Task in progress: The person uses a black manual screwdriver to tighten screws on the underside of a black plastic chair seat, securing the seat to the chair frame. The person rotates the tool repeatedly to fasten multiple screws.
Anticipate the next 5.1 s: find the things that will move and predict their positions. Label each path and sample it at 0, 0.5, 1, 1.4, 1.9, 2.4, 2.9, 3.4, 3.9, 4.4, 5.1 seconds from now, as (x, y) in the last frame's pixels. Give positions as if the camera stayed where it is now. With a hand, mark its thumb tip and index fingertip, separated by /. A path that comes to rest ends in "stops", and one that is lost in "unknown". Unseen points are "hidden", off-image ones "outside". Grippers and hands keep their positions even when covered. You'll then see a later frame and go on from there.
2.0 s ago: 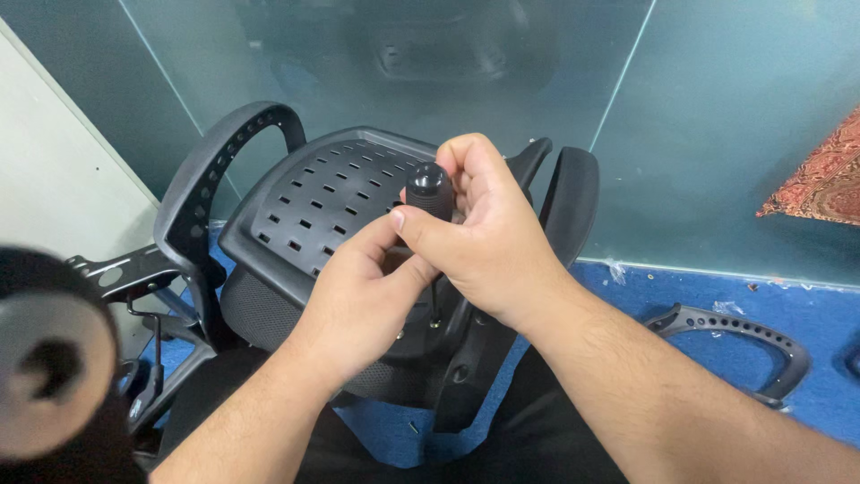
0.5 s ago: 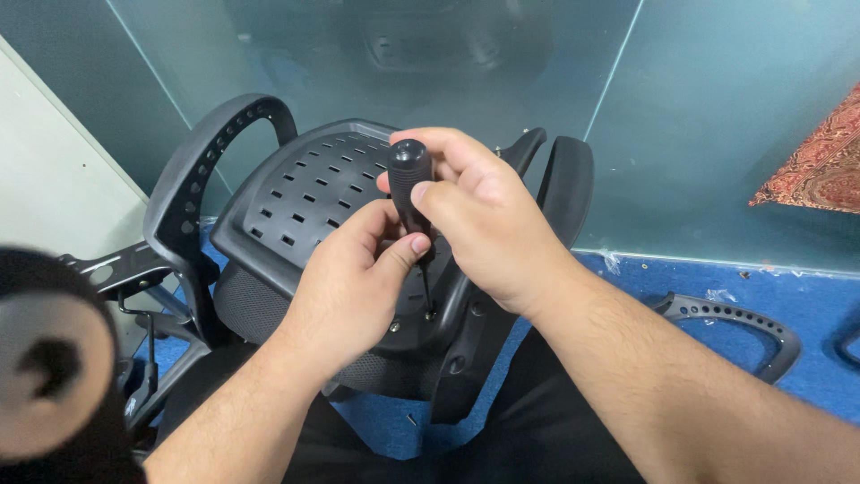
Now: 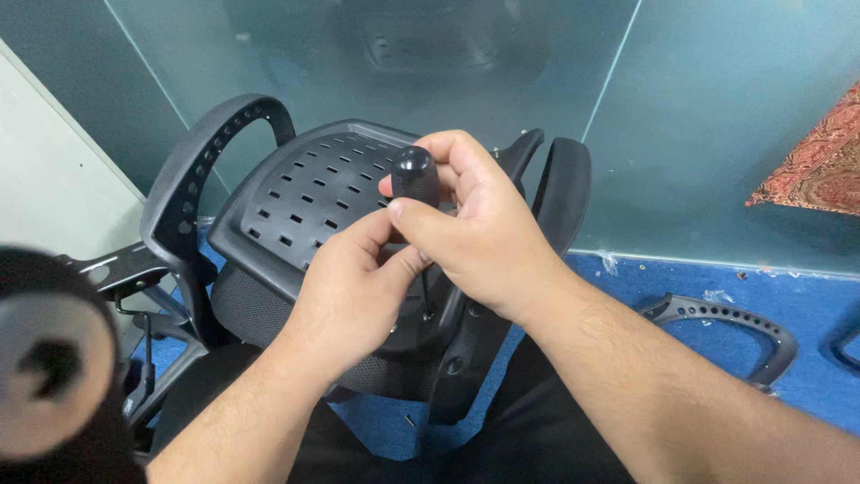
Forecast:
left hand: (427, 250)/(428, 238) (434, 249)/(435, 234) (436, 253)/(428, 230) (425, 249)/(428, 254) (426, 253)/(437, 252) (431, 253)/(430, 233) (433, 249)/(434, 233) (432, 246)/(436, 235) (427, 254)/(439, 259) (426, 245)/(442, 244) (430, 251)/(430, 240)
right hand: (398, 207)/(402, 166) (395, 202)/(398, 173) (396, 205)/(415, 175) (405, 196)/(391, 164) (395, 216)/(405, 161) (392, 208)/(413, 170) (399, 202)/(398, 166) (392, 211)/(393, 167) (425, 211)/(387, 167) (413, 209)/(398, 162) (408, 208)/(388, 151)

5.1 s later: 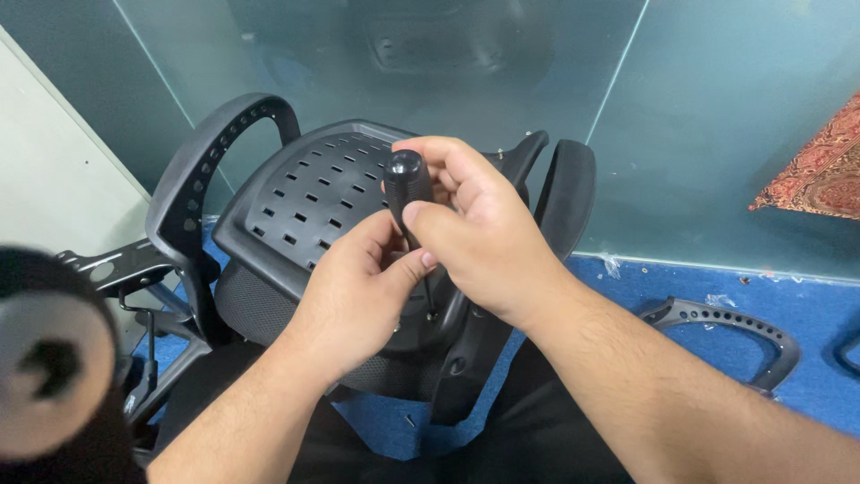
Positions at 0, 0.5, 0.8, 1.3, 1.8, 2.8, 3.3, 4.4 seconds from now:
left hand: (433, 253)/(433, 242) (428, 249)/(433, 244) (434, 247)/(452, 232) (426, 250)/(435, 253) (427, 250)/(431, 238) (431, 257)/(431, 240) (421, 240)/(428, 240) (427, 260)/(433, 254)
right hand: (411, 210)/(392, 153) (394, 218)/(412, 172) (401, 211)/(391, 181) (425, 207)/(398, 166) (406, 208)/(392, 161) (391, 224)/(405, 180) (407, 218)/(402, 176) (416, 223)/(389, 190)

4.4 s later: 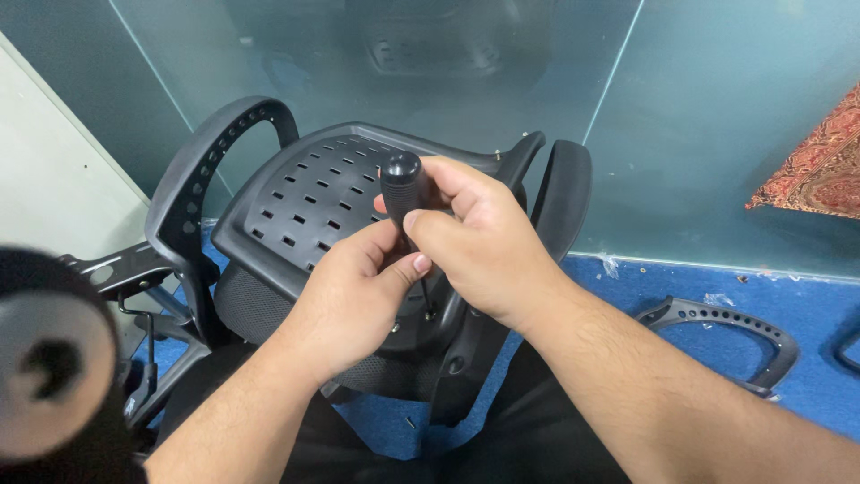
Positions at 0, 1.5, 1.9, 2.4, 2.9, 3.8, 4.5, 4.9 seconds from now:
black manual screwdriver: (407, 211) (414, 213) (427, 217) (422, 215) (402, 210) (432, 217) (419, 210) (403, 206)
left hand: (425, 260)/(431, 255) (433, 262)/(429, 249) (429, 262)/(440, 248) (436, 253)/(440, 241) (429, 248)/(432, 238) (437, 255)/(443, 253) (433, 256)/(432, 244) (429, 250)/(424, 237)
right hand: (414, 224)/(386, 192) (393, 221)/(400, 182) (399, 229)/(404, 162) (391, 222)/(414, 177) (399, 222)/(403, 184) (389, 219)/(409, 184) (408, 215)/(396, 168) (398, 217)/(394, 176)

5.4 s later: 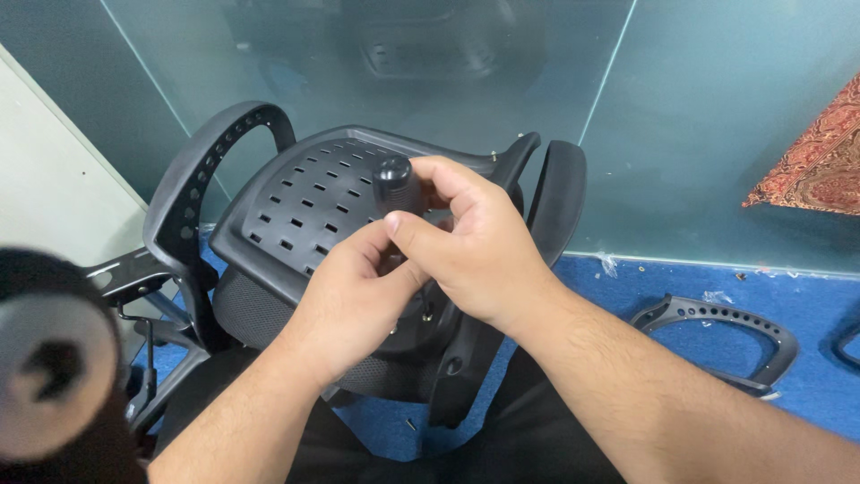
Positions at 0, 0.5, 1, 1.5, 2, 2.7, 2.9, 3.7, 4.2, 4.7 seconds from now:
black manual screwdriver: (402, 212) (404, 207) (410, 209) (412, 214) (412, 210) (425, 216) (408, 218) (412, 218) (431, 224) (412, 204)
left hand: (432, 256)/(438, 245) (425, 241)/(436, 240) (422, 249)/(432, 243) (422, 254)/(425, 247) (427, 258)/(423, 249) (429, 254)/(425, 242) (426, 247)/(430, 237) (426, 249)/(420, 222) (388, 253)/(392, 234) (380, 347)/(374, 319)
right hand: (394, 222)/(381, 182) (402, 212)/(388, 172) (402, 221)/(390, 158) (387, 218)/(407, 178) (385, 215)/(407, 176) (390, 209)/(411, 182) (408, 211)/(393, 173) (392, 209)/(400, 182) (410, 199)/(405, 176) (402, 183)/(404, 156)

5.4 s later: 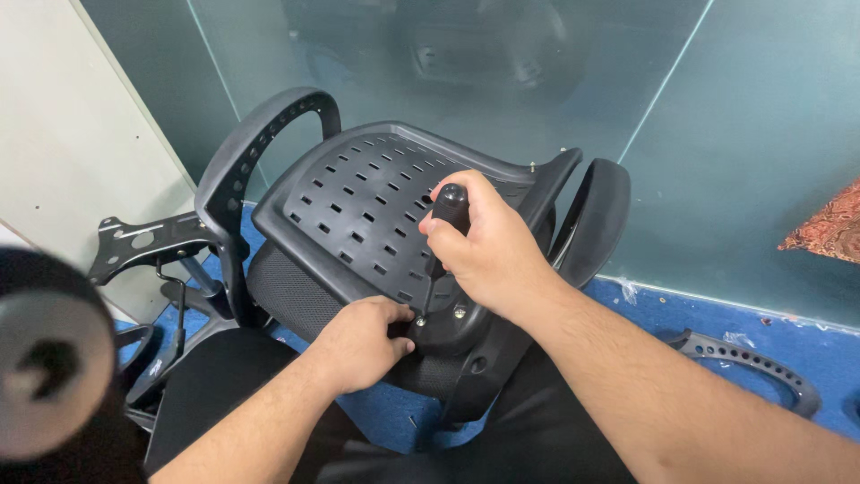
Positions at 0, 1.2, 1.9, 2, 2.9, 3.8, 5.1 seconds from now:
black manual screwdriver: (441, 239) (544, 238) (493, 273) (491, 271) (480, 274) (490, 277) (518, 284)
black chair with perforated plastic seat: (382, 211) (391, 220) (394, 216) (394, 216) (394, 216) (394, 213) (401, 220)
left hand: (408, 347)/(408, 317) (470, 346)/(462, 288) (492, 311)/(493, 280) (493, 308)/(491, 294) (492, 316)/(474, 285) (479, 339)/(463, 296) (399, 274)/(382, 255)
right hand: (429, 229)/(435, 203) (556, 219)/(544, 186) (498, 283)/(474, 263) (498, 281)/(468, 254) (481, 273)/(463, 242) (472, 266)/(465, 243) (510, 250)/(529, 207)

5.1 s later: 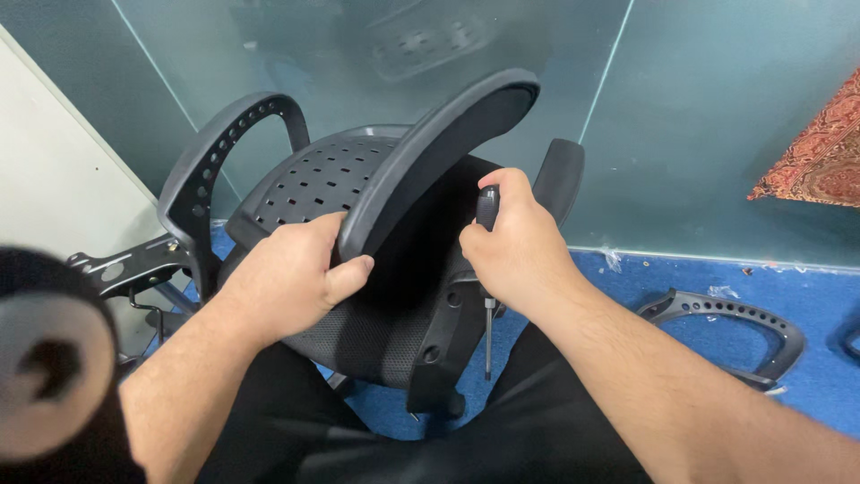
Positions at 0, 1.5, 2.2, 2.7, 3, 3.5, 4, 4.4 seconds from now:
black manual screwdriver: (488, 262) (472, 252) (465, 251) (461, 242) (462, 234) (446, 235) (433, 237) (428, 243)
black chair with perforated plastic seat: (360, 211) (347, 199) stops
left hand: (367, 266)/(350, 249) (462, 290)/(469, 262) (468, 289)/(447, 289) (477, 286)/(470, 250) (473, 287)/(462, 248) (455, 283)/(447, 246) (457, 279)/(448, 259) (461, 288)/(440, 261)
right hand: (475, 229)/(491, 185) (464, 257)/(460, 218) (470, 235)/(438, 215) (438, 248)/(433, 191) (460, 243)/(469, 188) (439, 239)/(453, 184) (431, 241)/(417, 208) (413, 247)/(410, 217)

